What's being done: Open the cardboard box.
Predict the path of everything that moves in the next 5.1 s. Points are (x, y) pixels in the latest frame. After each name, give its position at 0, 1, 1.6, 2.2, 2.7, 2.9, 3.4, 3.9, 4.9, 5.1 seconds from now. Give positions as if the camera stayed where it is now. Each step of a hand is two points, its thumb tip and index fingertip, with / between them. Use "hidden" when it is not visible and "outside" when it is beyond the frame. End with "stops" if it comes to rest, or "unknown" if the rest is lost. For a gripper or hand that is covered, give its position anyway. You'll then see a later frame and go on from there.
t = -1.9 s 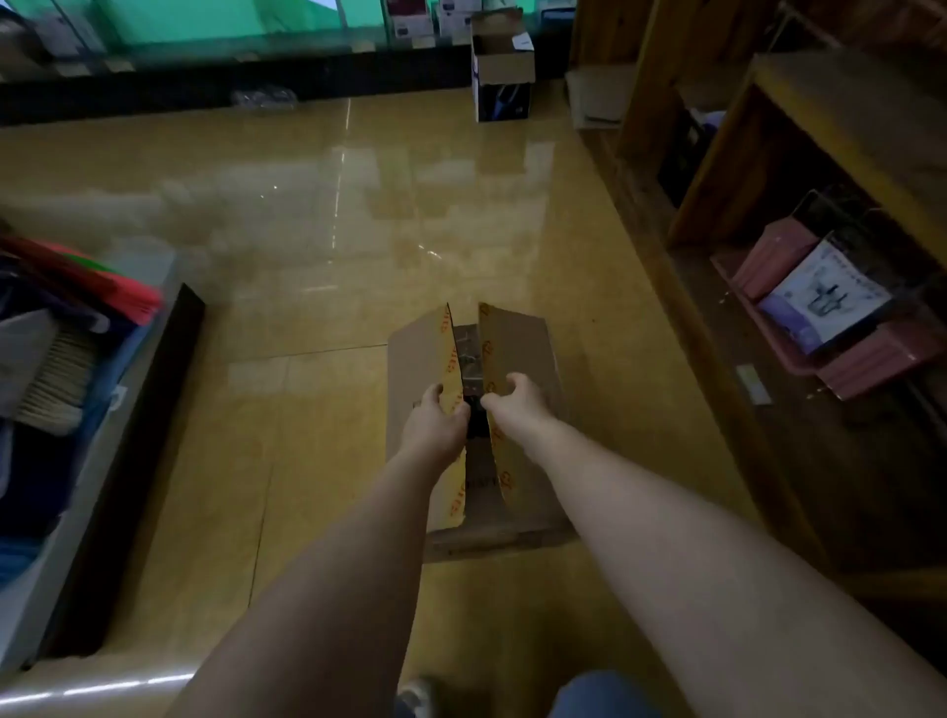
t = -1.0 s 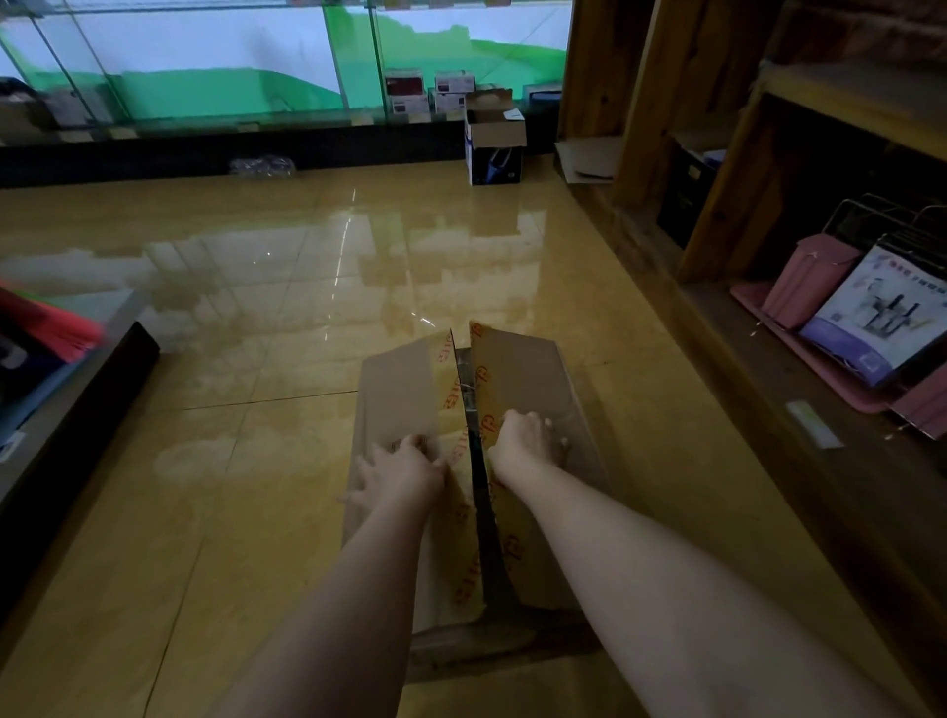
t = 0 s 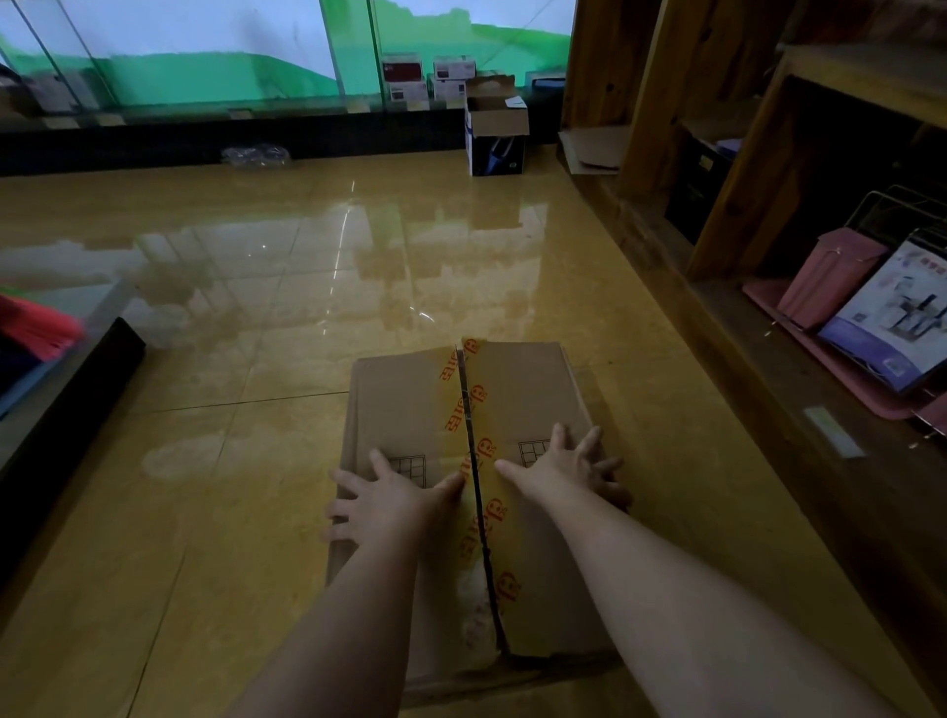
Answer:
cardboard box with yellow printed tape: (476, 506) (475, 504) (474, 502) (475, 501) (478, 497) (475, 487) (465, 445) (447, 391) (424, 311) (421, 294)
left hand: (465, 469)/(368, 446) (473, 452)/(388, 439) (433, 453)/(404, 446) (442, 461)/(330, 466) (443, 456)/(332, 454) (441, 445)/(344, 432) (433, 406)/(366, 389) (415, 353)/(359, 340) (402, 283)/(355, 274) (400, 269)/(353, 264)
right hand: (499, 459)/(564, 416) (462, 445)/(542, 409) (521, 426)/(536, 426) (503, 452)/(607, 433) (500, 447)/(602, 424) (498, 435)/(575, 404) (485, 397)/(543, 368) (459, 352)/(506, 323) (439, 281)/(480, 260) (435, 268)/(473, 249)

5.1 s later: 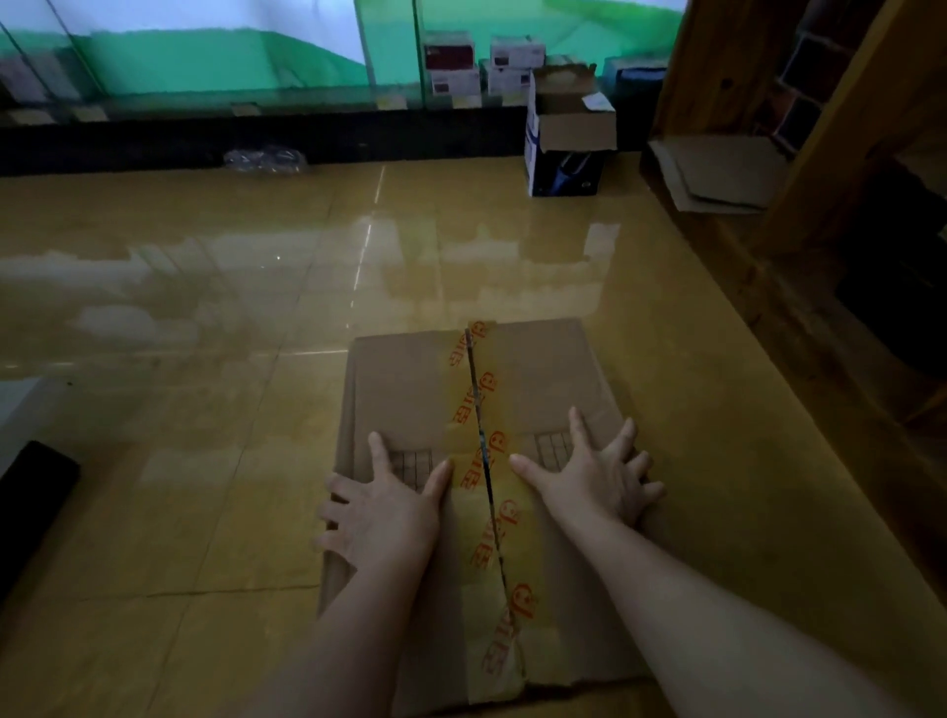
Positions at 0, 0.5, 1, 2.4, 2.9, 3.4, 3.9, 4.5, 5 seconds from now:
cardboard box with yellow printed tape: (485, 500) (434, 338) (389, 227) (292, 151) (221, 141) (153, 139) (129, 134) stops
left hand: (450, 456)/(368, 430) (402, 308)/(339, 300) (362, 205)/(316, 202) (265, 145)/(225, 158) (194, 138)/(156, 150) (121, 135)/(82, 147) (101, 134)/(61, 146) stops
right hand: (511, 452)/(575, 404) (449, 302)/(495, 272) (397, 201)/(431, 181) (285, 135)/(293, 121) (210, 128)/(213, 116) (138, 125)/(142, 113) (118, 124)/(123, 113) stops

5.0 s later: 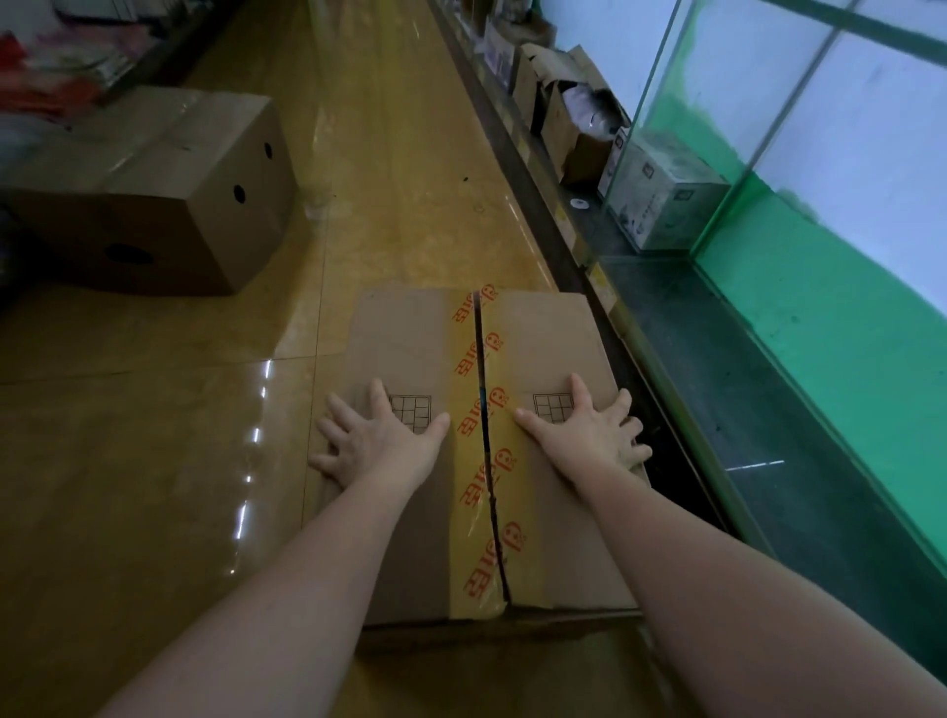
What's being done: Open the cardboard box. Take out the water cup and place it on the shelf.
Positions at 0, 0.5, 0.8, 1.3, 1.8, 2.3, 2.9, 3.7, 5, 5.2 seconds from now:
cardboard box with yellow printed tape: (485, 459) (487, 455) (486, 451) (480, 463) (485, 468) (470, 468) (423, 467) (444, 469) (490, 469) (480, 471)
left hand: (443, 409)/(370, 374) (498, 398)/(461, 355) (493, 408)/(469, 339) (447, 359)/(460, 304) (455, 367)/(464, 318) (446, 366)/(458, 306) (239, 399)/(227, 351) (480, 419)/(459, 352) (537, 416)/(536, 396) (467, 441)/(465, 432)
right hand: (514, 409)/(575, 373) (492, 383)/(523, 347) (483, 370)/(514, 337) (494, 405)/(477, 354) (506, 404)/(487, 365) (452, 390)/(454, 330) (272, 416)/(257, 359) (468, 405)/(466, 368) (562, 398)/(555, 390) (489, 433)/(493, 440)

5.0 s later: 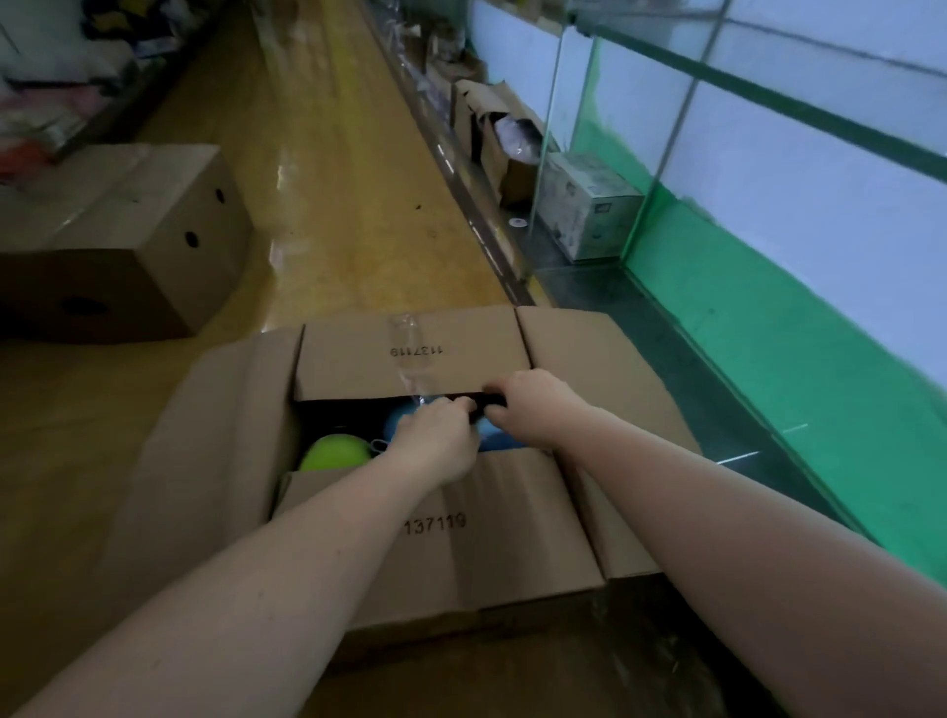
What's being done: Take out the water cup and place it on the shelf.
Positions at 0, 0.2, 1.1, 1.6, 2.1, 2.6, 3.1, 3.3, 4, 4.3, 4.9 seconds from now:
cardboard box with yellow printed tape: (429, 474) (421, 477) (417, 523) (414, 552) (414, 530) (422, 469) (412, 409) (408, 416) (421, 422) (412, 454) (412, 454)
left hand: (468, 420)/(470, 402) (404, 450)/(406, 442) unknown
right hand: (488, 401)/(486, 395) (422, 440)/(431, 447) unknown

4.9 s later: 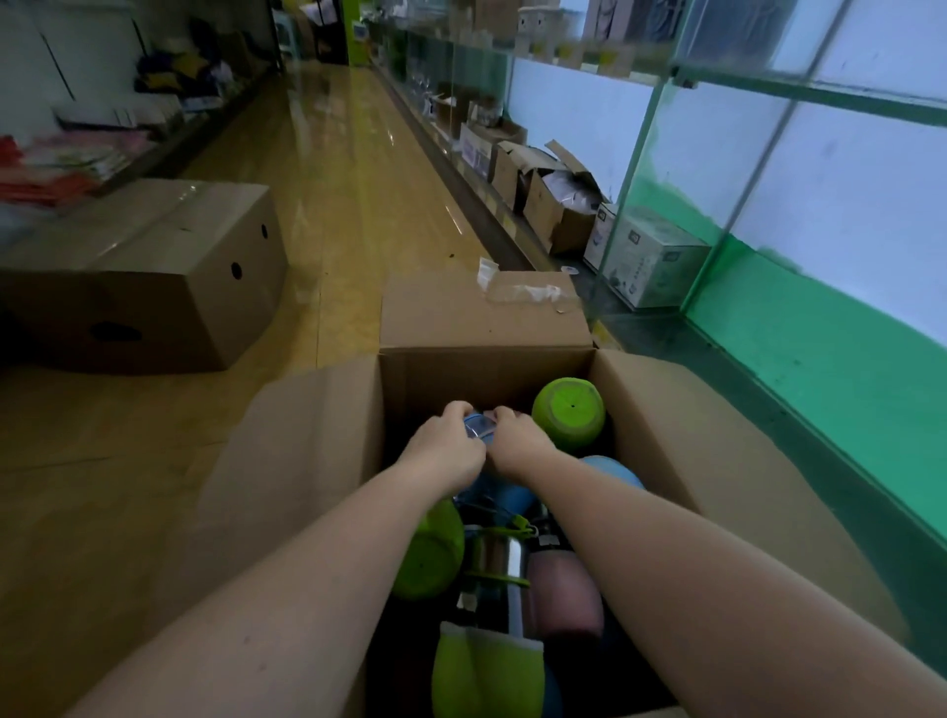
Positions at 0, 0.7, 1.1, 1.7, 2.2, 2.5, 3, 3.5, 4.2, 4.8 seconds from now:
blue-sleeved water cup with steel lid: (485, 452) (480, 393) (514, 277) (620, 147) (642, 75) outside hidden hidden hidden hidden
left hand: (474, 434)/(468, 400) (489, 358)/(439, 383) (554, 216)/(492, 228) (732, 38)/(617, 24) outside outside unknown
right hand: (479, 444)/(495, 416) (468, 433)/(518, 376) (501, 321)/(563, 250) (604, 135)/(670, 63) (630, 42)/outside outside unknown

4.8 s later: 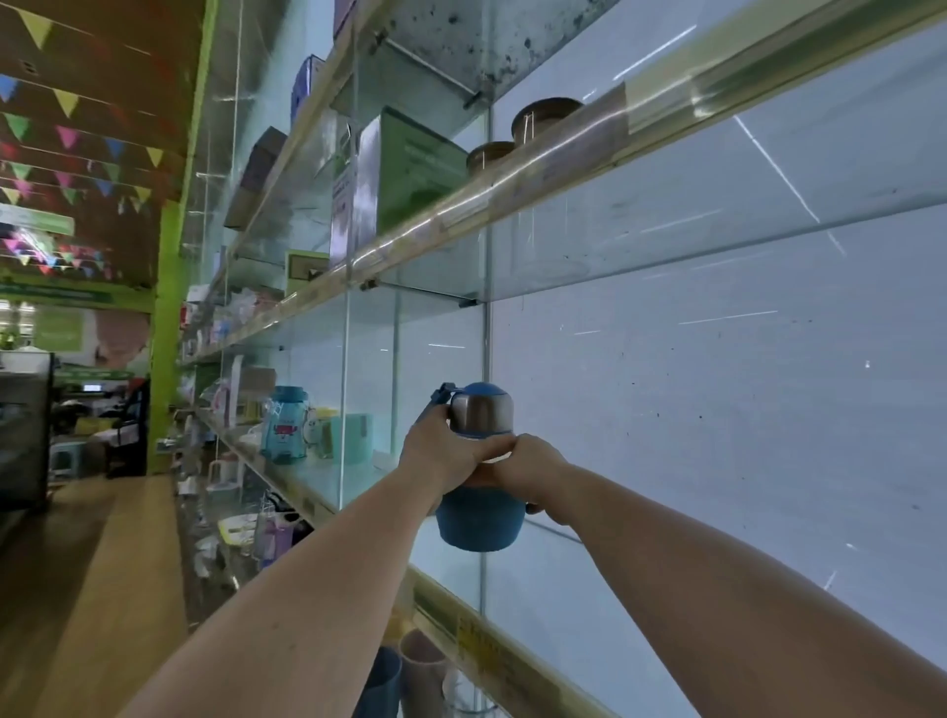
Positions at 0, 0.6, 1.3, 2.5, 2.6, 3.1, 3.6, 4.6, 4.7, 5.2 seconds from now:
left hand: (516, 432)/(475, 409) (503, 444)/(468, 433) (417, 430)/(388, 420) outside outside outside outside outside outside outside
right hand: (452, 471)/(477, 457) (456, 479)/(487, 483) (464, 437)/(486, 441) outside outside outside outside outside outside outside

